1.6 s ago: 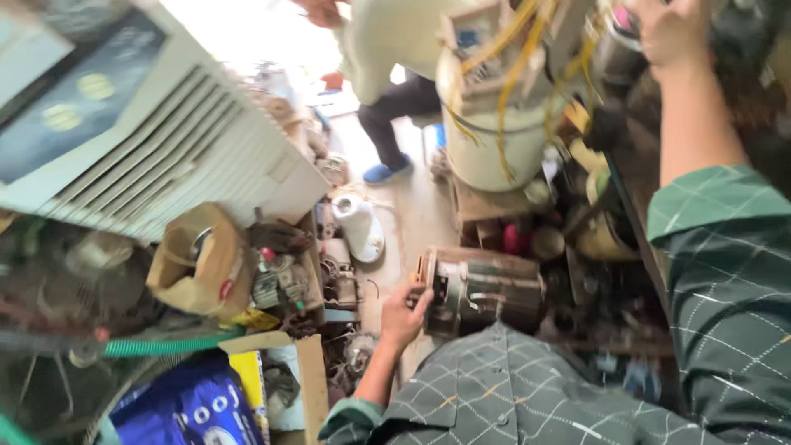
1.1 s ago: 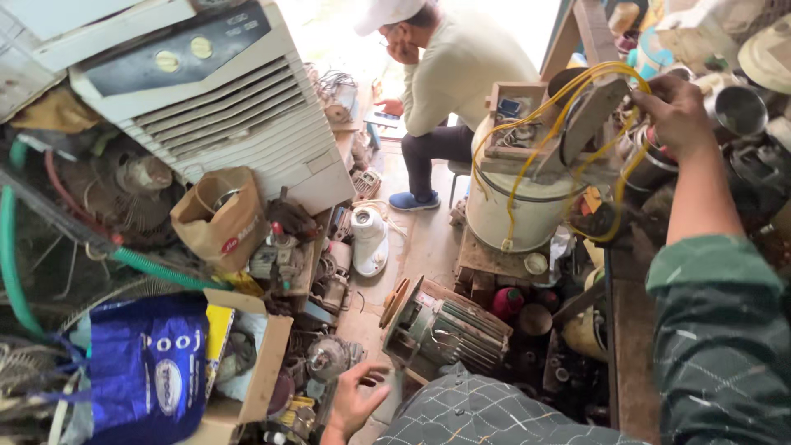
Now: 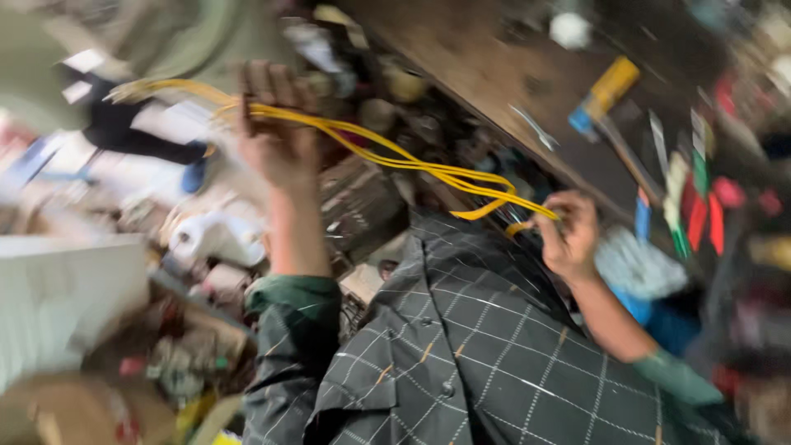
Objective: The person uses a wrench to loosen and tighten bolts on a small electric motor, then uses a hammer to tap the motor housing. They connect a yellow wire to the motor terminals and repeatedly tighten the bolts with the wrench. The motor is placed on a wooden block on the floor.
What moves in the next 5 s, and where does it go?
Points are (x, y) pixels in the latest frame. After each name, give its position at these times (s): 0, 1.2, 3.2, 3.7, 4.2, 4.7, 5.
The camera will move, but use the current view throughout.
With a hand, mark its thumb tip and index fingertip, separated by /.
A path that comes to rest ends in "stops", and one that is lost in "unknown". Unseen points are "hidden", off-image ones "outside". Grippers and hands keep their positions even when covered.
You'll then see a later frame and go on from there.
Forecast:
yellow wire with plug: (389, 155) (506, 227) (660, 224) (409, 239) (430, 247) (437, 255) (433, 254)
left hand: (242, 101)/(246, 67) (471, 189)/(496, 190) (380, 272)/(383, 258) (405, 234)/(403, 216) (334, 289)/(323, 281) (359, 276)/(354, 270) (361, 271)/(355, 265)
right hand: (537, 219)/(545, 202) (537, 184)/(536, 185) outside (436, 244)/(430, 227) (456, 187)/(449, 168) (413, 218)/(405, 211) (409, 215)/(402, 208)

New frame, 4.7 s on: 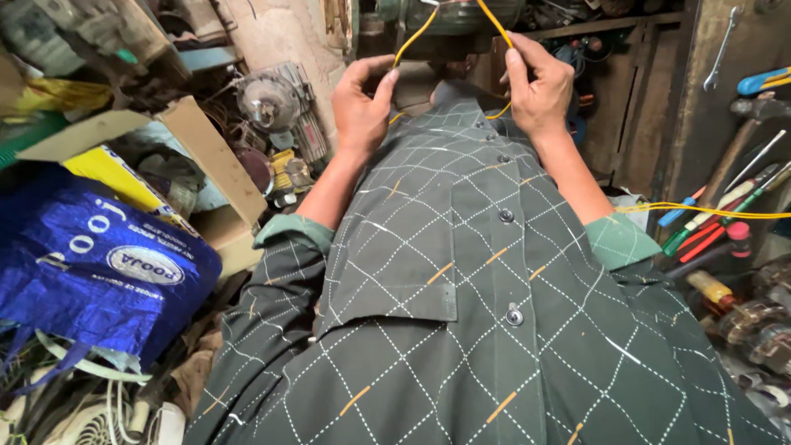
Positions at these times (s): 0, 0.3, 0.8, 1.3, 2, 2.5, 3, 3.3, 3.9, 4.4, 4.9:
yellow wire with plug: (499, 112) (493, 108) (493, 106) (492, 112) (487, 108) (490, 108) (487, 103) (486, 103) (485, 106) (506, 111) (500, 102)
left hand: (393, 72)/(390, 59) (399, 66)/(395, 54) (401, 68)/(398, 54) (394, 69)/(394, 56) (396, 64)/(394, 52) (395, 70)/(393, 56) (393, 71)/(391, 57) (391, 70)/(389, 56) (368, 56)/(363, 42) (336, 85)/(333, 80) (371, 80)/(369, 81)
right hand: (512, 50)/(508, 34) (508, 42)/(503, 27) (511, 37)/(507, 23) (507, 55)/(504, 42) (508, 37)/(507, 25) (513, 45)/(510, 30) (507, 32)/(504, 19) (507, 36)/(503, 17) (507, 30)/(508, 41) (573, 42)/(574, 29) outside/(532, 16)

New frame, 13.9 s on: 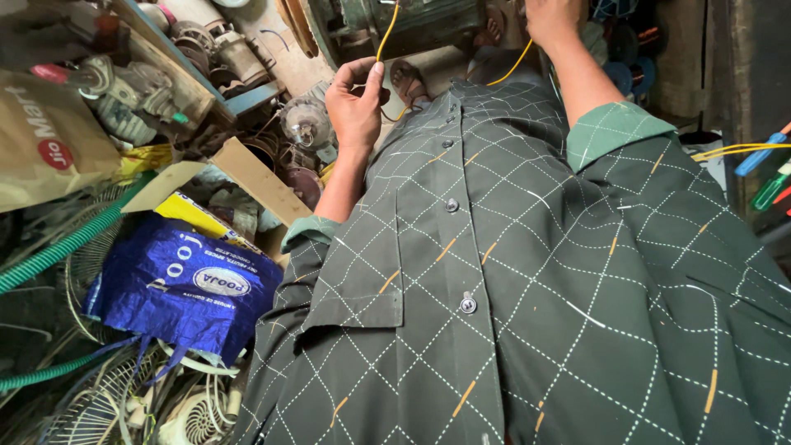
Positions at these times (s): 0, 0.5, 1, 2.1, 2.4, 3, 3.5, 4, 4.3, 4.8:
yellow wire with plug: (513, 68) (513, 66) (520, 62) (512, 69) (512, 76) (523, 92) (513, 82) (507, 68) (505, 71) (494, 60)
left hand: (379, 64)/(379, 62) (381, 59)/(380, 57) (383, 58)/(382, 57) (379, 63)/(378, 61) (379, 65)/(378, 63) (352, 72)/(349, 65) (360, 52)/(359, 49) (353, 68)/(352, 65) (352, 68)/(350, 64) (382, 39)/(395, 44)

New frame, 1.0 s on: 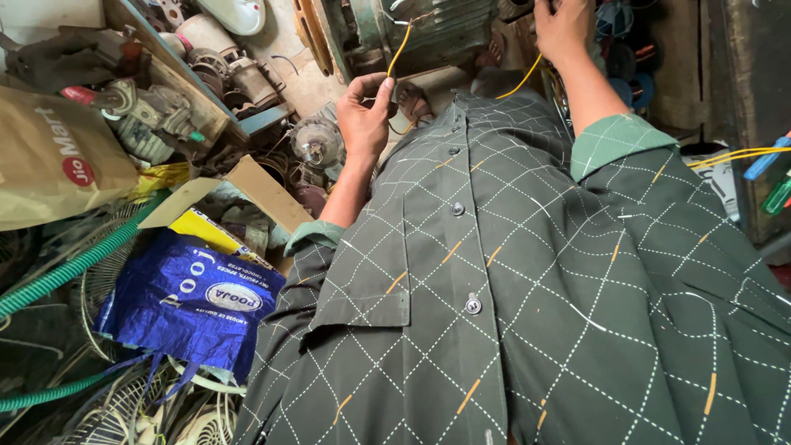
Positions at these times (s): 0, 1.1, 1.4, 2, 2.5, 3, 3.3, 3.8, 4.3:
yellow wire with plug: (522, 80) (514, 87) (514, 94) (525, 109) (516, 99) (509, 86) (507, 89) (496, 79) outside
left hand: (389, 79)/(389, 78) (386, 84)/(385, 82) (386, 85)/(385, 84) (360, 92)/(357, 87) (368, 74)/(367, 71) (361, 89)/(360, 87) (360, 89)/(358, 86) (389, 61)/(401, 66) (518, 25)/(487, 21)
right hand: outside/(537, 0) outside outside (566, 28)/(565, 16) (544, 6)/outside outside outside (524, 21)/(520, 21) outside

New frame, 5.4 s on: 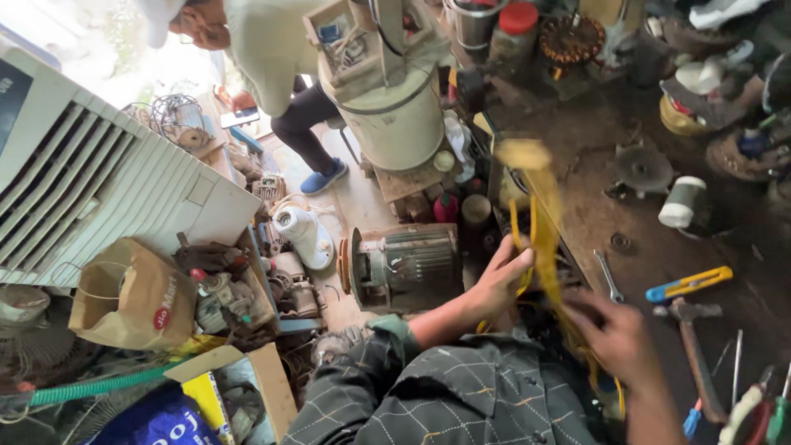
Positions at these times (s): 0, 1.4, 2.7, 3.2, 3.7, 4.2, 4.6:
yellow wire with plug: (544, 247) (314, 81) hidden hidden hidden hidden hidden
silver open-ended wrench: (608, 276) hidden (507, 239) (399, 243) (400, 253) stops
left hand: (525, 248)/(530, 249) (294, 122)/(307, 112) (374, 266)/(369, 255) (410, 270)/(393, 248) (396, 268)/(389, 253) (382, 255)/(367, 244) (380, 261)/(367, 249)
right hand: (577, 320)/(575, 303) (411, 51)/(416, 43) (523, 242)/(515, 238) (393, 234)/(391, 233) (409, 253)/(412, 251) (417, 261)/(422, 259) (414, 255)/(418, 254)

